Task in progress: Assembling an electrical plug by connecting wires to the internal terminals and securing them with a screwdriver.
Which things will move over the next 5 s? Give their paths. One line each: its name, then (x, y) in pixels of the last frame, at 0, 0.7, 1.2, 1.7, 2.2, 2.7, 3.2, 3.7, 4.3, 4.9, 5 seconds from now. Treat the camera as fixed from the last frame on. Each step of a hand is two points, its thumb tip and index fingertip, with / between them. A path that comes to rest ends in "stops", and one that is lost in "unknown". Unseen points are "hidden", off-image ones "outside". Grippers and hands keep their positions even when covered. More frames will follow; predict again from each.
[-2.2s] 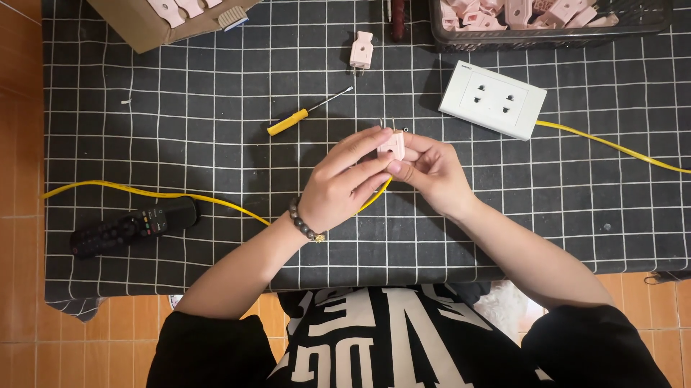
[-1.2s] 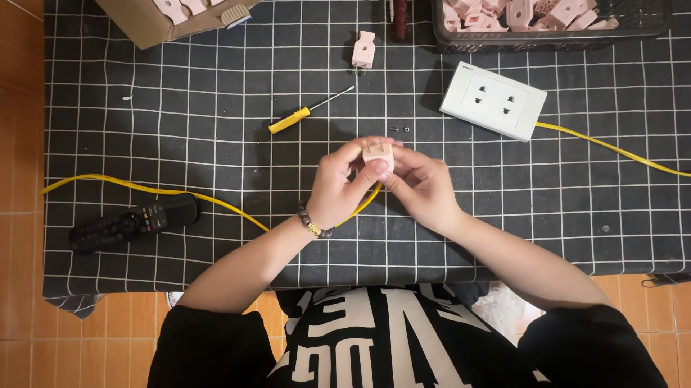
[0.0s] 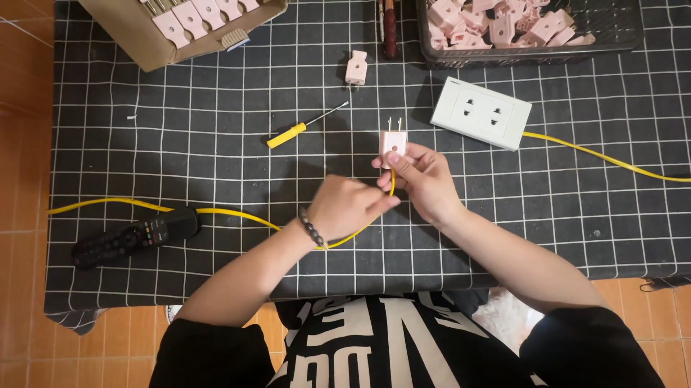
pink plug with yellow cord: (394, 145) (361, 184) (369, 176) (369, 173) (376, 165) (386, 144) (378, 152) (376, 154) (383, 154) (386, 150) (386, 149)
small metal nut: (400, 139) (400, 139) (400, 139) (400, 139) (400, 139) (400, 139) (400, 139) (400, 139) (400, 139) (383, 138) (380, 138)
left hand: (393, 198)/(374, 206) (386, 191)/(396, 141) (380, 182)/(379, 163) (369, 166)/(370, 155) (359, 156)/(359, 154) (360, 149)/(366, 146) (368, 156)/(372, 157) (378, 159)/(372, 128) (370, 148)/(381, 128) (377, 166)/(373, 171) (372, 164)/(369, 167)
right hand: (387, 151)/(380, 151) (360, 196)/(354, 196) (367, 187)/(358, 180) (367, 185)/(358, 180) (373, 175)/(365, 172) (381, 154)/(378, 144) (371, 164)/(370, 149) (373, 166)/(372, 150) (380, 167)/(375, 150) (384, 166)/(379, 150) (385, 165)/(379, 149)

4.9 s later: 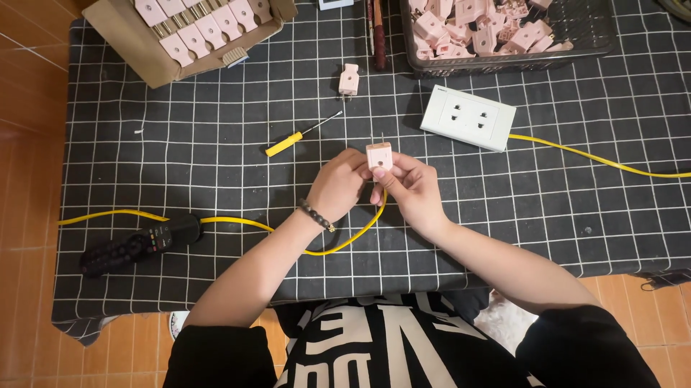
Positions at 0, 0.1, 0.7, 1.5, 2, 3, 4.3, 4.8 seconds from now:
pink plug with yellow cord: (379, 156) (379, 156) (380, 154) (370, 163) (371, 158) (363, 168) (393, 136) (389, 137)
yellow-handled screwdriver: (297, 136) (297, 136) (297, 136) (297, 136) (297, 136) (297, 136) (335, 160) (340, 167)
small metal nut: (376, 146) (373, 146) (357, 145) hidden hidden hidden hidden hidden
left hand: (372, 173)/(369, 177) (368, 171)/(365, 175) (352, 153)/(355, 140) (356, 164)/(351, 154) (363, 164)/(353, 151) (369, 162)/(380, 152) (337, 166)/(336, 154) (340, 174)/(341, 165)
right hand: (378, 171)/(372, 157) (378, 170)/(373, 156) (377, 168)/(374, 153) (368, 177)/(367, 157) (368, 171)/(369, 155) (361, 186)/(353, 176) (390, 146)/(389, 146) (388, 148)/(387, 143)

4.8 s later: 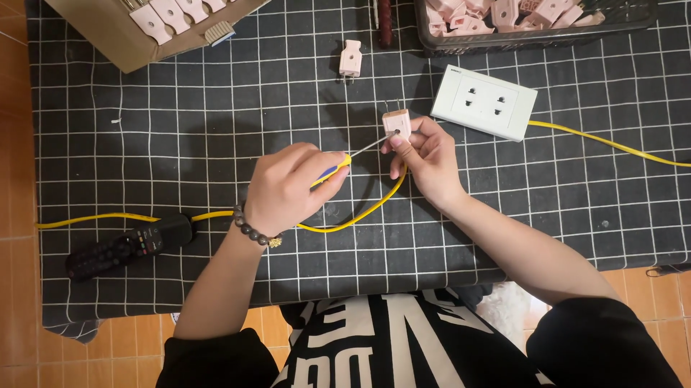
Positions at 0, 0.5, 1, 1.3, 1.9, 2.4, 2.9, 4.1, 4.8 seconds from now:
left hand: (343, 170)/(344, 161) (346, 167)/(349, 160) (346, 164)/(354, 151) (353, 170)/(365, 153) (349, 166)/(350, 153) (355, 169)/(362, 151) (339, 155)/(332, 118) (340, 159)/(350, 128) (333, 161)/(363, 135)

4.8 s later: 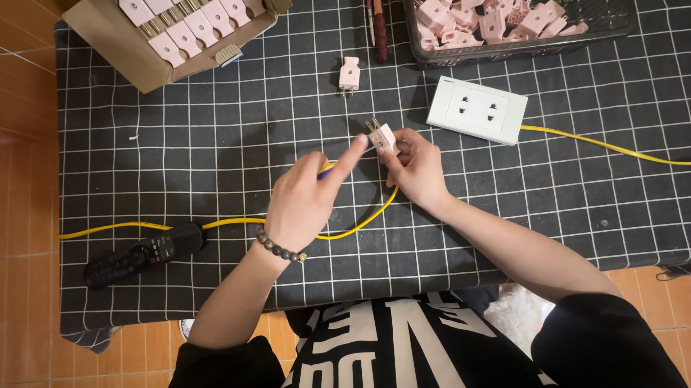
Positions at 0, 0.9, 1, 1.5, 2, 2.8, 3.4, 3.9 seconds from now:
pink plug with yellow cord: (383, 139) (424, 120) (423, 123) (405, 131) (374, 167) (360, 158) (368, 165) (372, 163)
yellow-handled screwdriver: (335, 165) (298, 136) stops
white power socket box: (477, 110) (477, 110) (477, 110) (477, 110) (477, 110) (426, 130) (390, 166) (390, 166)
left hand: (334, 170)/(361, 144) (300, 139)/(299, 108) (335, 154)/(343, 137) (377, 184)/(370, 146) (372, 177)/(370, 149) (356, 167)/(349, 149) (372, 171)/(371, 150) (375, 172)/(378, 147)
right hand: (381, 150)/(384, 141) (416, 114)/(409, 120) (413, 114)/(408, 121) (410, 129)/(404, 127) (383, 171)/(371, 171) (430, 164)/(426, 100) (387, 199)/(380, 141) (384, 198)/(379, 139)

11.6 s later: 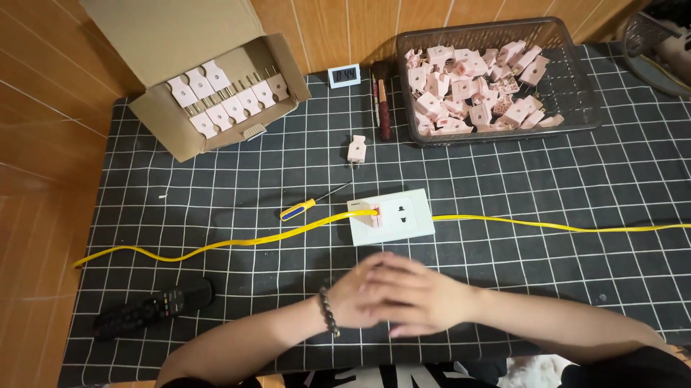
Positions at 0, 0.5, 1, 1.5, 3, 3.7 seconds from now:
left hand: (401, 308)/(412, 291) (376, 244)/(356, 213) (381, 243)/(364, 212) (381, 243)/(365, 203) stops
right hand: (389, 337)/(370, 311) (401, 238)/(409, 191) (404, 243)/(403, 194) (400, 241)/(399, 189) (400, 240)/(395, 192) (399, 240)/(393, 197)

